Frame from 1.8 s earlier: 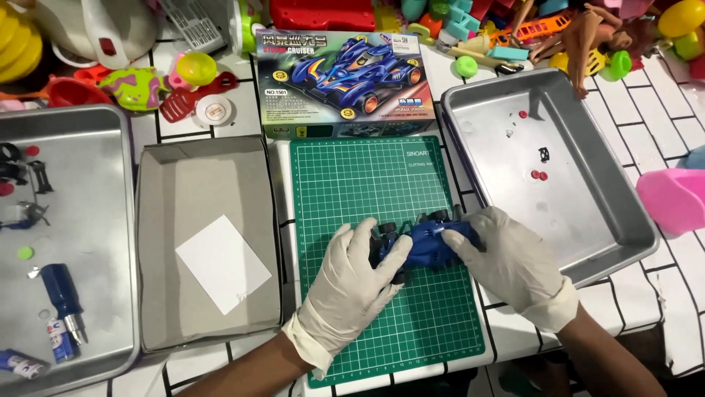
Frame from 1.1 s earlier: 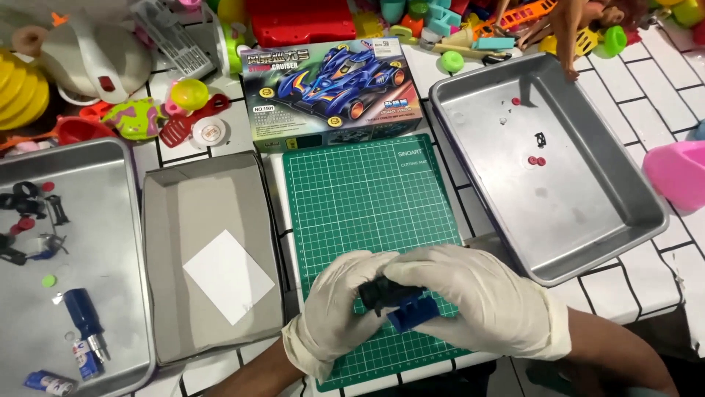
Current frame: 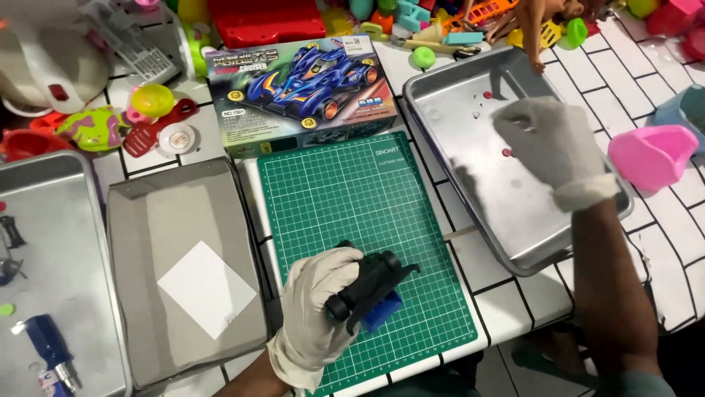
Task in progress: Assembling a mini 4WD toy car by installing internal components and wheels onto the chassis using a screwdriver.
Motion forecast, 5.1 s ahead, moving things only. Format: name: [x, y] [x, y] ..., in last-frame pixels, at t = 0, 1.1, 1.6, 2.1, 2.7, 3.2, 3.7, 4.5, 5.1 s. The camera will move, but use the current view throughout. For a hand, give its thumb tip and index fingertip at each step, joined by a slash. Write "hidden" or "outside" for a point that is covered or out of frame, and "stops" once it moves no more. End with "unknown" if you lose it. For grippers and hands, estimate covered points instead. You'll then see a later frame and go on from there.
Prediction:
blue toy car with black chassis: [371, 290] [360, 282] [349, 283] [345, 286] [354, 288] [346, 290] [337, 299] [362, 266] [364, 267]
small black plastic clip: [501, 122] [425, 277] hidden hidden hidden hidden hidden hidden hidden
left hand: [400, 300]/[360, 266] [349, 272]/[352, 257] [360, 272]/[348, 260] [360, 275]/[342, 263] [354, 279]/[348, 262] [355, 273]/[347, 261] [361, 281]/[343, 263] [369, 277]/[343, 218] [380, 303]/[346, 221]
right hand: [501, 125]/[493, 118] [427, 275]/[419, 261] [382, 274]/[371, 272] [376, 282]/[372, 274] [377, 285]/[386, 290] [395, 293]/[386, 240] [355, 291]/[337, 274] [527, 149]/[517, 137] [519, 146]/[516, 132]

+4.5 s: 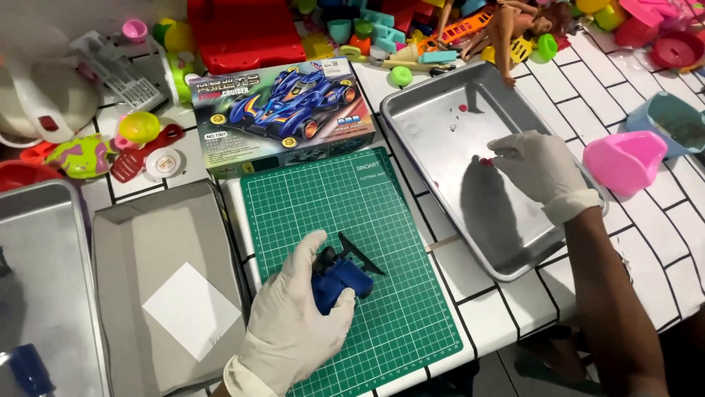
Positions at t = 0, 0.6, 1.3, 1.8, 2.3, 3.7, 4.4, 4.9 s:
blue toy car with black chassis: [336, 281] [342, 282] [335, 265] stops
red guide roller: [485, 162] [488, 158] [384, 237] [375, 246] [374, 243] [366, 223] stops
red guide roller: [486, 162] [486, 162] [486, 162] [486, 162] [486, 162] [469, 165] [388, 275] [387, 273]
left hand: [347, 291]/[321, 234] [363, 317]/[326, 237] [392, 319]/[341, 252] [381, 304]/[341, 253] [380, 305]/[344, 256] [374, 300]/[354, 246] [370, 278]/[339, 228] [368, 278]/[339, 230]
right hand: [501, 160]/[492, 149] [491, 158]/[487, 145] [388, 243]/[378, 230] [376, 256]/[369, 242] [374, 253]/[370, 243] [469, 168]/[469, 148] [389, 283]/[380, 268] [389, 293]/[384, 252]

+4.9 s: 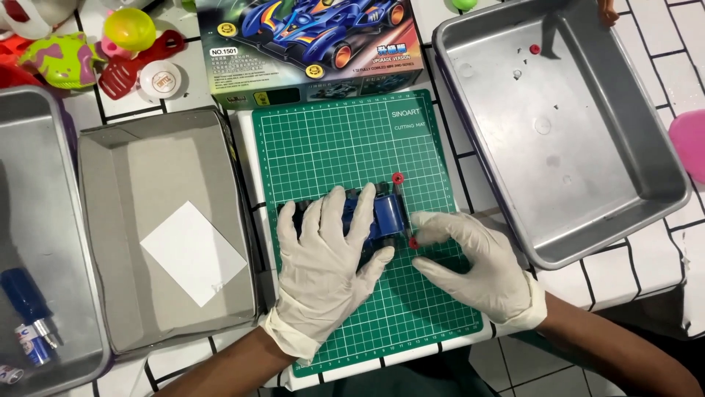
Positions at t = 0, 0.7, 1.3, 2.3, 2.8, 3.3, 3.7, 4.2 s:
blue toy car with black chassis: [348, 219] [362, 228] [374, 261] [381, 265] stops
red guide roller: [398, 178] [420, 199] [412, 323] [420, 324] stops
red guide roller: [414, 243] [416, 263] [339, 326] [350, 334] stops
red guide roller: [534, 49] [534, 49] [527, 78] [403, 202] stops
left hand: [392, 245]/[366, 187] [370, 258]/[384, 209] [336, 278]/[391, 275] [380, 269]/[370, 221] [381, 267]/[376, 220] stops
right hand: [413, 265]/[414, 219] [567, 57]/[548, 39] [529, 82]/[527, 63] [404, 207]/[399, 197] [404, 208]/[405, 189] stops

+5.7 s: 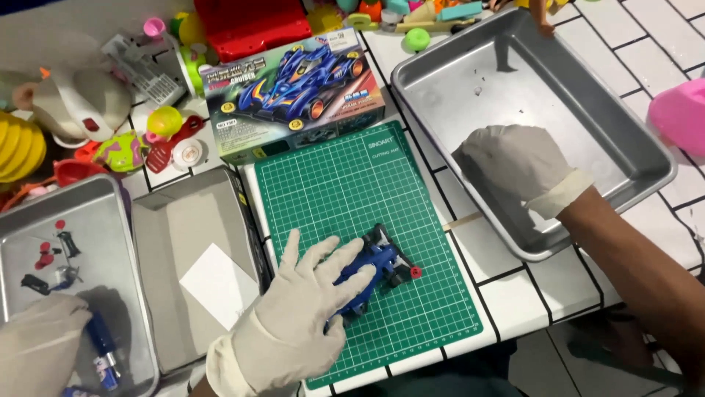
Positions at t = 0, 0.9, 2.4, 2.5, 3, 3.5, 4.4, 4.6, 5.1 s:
blue toy car with black chassis: [363, 276] [359, 271] [354, 264] stops
red guide roller: [415, 272] [410, 288] [400, 289] stops
tiny silver screw: [521, 111] [521, 111] [516, 100] [516, 101] [457, 159] [387, 227] stops
left hand: [337, 321]/[375, 273] [358, 304]/[355, 253] [358, 285]/[360, 240] [356, 285]/[355, 241] [344, 291]/[349, 257] [351, 295]/[357, 249] [357, 294]/[359, 247] stops
right hand: [473, 148]/[470, 152] [389, 231]/[378, 216] [528, 105]/[515, 98] [534, 103]/[514, 99] [438, 164]/[429, 154] [398, 230]/[395, 223] [392, 229]/[389, 225] [391, 232]/[388, 226] [396, 229]/[391, 228]

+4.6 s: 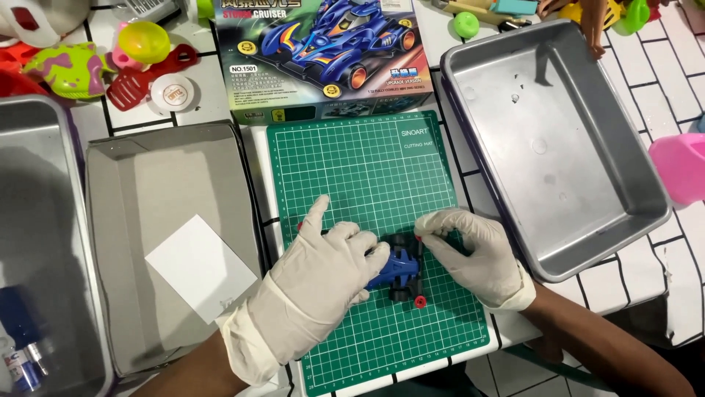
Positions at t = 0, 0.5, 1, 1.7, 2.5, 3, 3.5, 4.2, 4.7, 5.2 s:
blue toy car with black chassis: [370, 267] [370, 267] [370, 267] [370, 267] [370, 267] [370, 267] [370, 267] [370, 267] [370, 267] [374, 252]
red guide roller: [420, 301] [420, 301] [420, 301] [420, 301] [420, 301] [420, 301] [420, 301] [420, 301] [420, 301] [426, 276]
red guide roller: [419, 237] [419, 237] [419, 237] [419, 237] [419, 237] [419, 237] [419, 237] [419, 237] [419, 237] [415, 214]
tiny silver screw: [418, 235] [419, 234] [419, 234] [418, 233] [417, 233] [417, 232] [418, 233] [418, 233] [416, 222] [413, 212]
right hand: [422, 237]/[423, 231] [427, 235]/[425, 233] [427, 233]/[427, 237] [426, 233]/[424, 230] [427, 232]/[421, 230] [423, 233]/[420, 227] [428, 230]/[417, 227] [434, 229]/[418, 224] [423, 232]/[416, 222] [546, 115]/[533, 97]

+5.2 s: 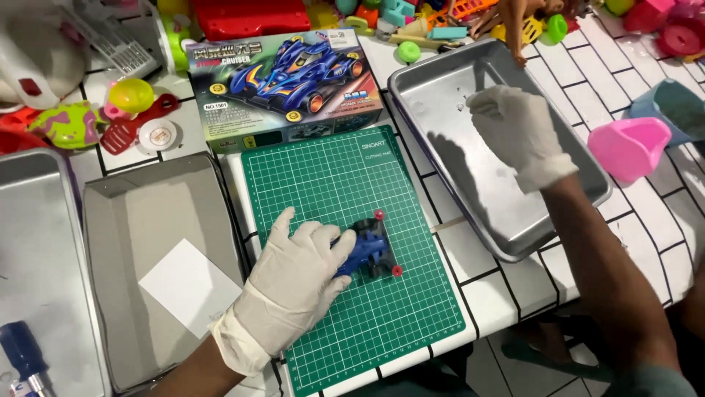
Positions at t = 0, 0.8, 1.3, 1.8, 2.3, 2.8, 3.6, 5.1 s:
blue toy car with black chassis: [348, 254] [343, 238] stops
red guide roller: [397, 270] [395, 242] stops
red guide roller: [379, 215] [365, 192] stops
tiny silver screw: [379, 214] [366, 191] stops
left hand: [346, 281]/[348, 239] [353, 261]/[340, 220] [350, 261]/[340, 216] stops
right hand: [481, 118]/[469, 104] [425, 180]/[418, 161] [398, 242]/[391, 228] [402, 242]/[393, 236] [398, 243]/[390, 235] [399, 242]/[387, 227] [399, 242]/[392, 221] [396, 245]/[383, 231]

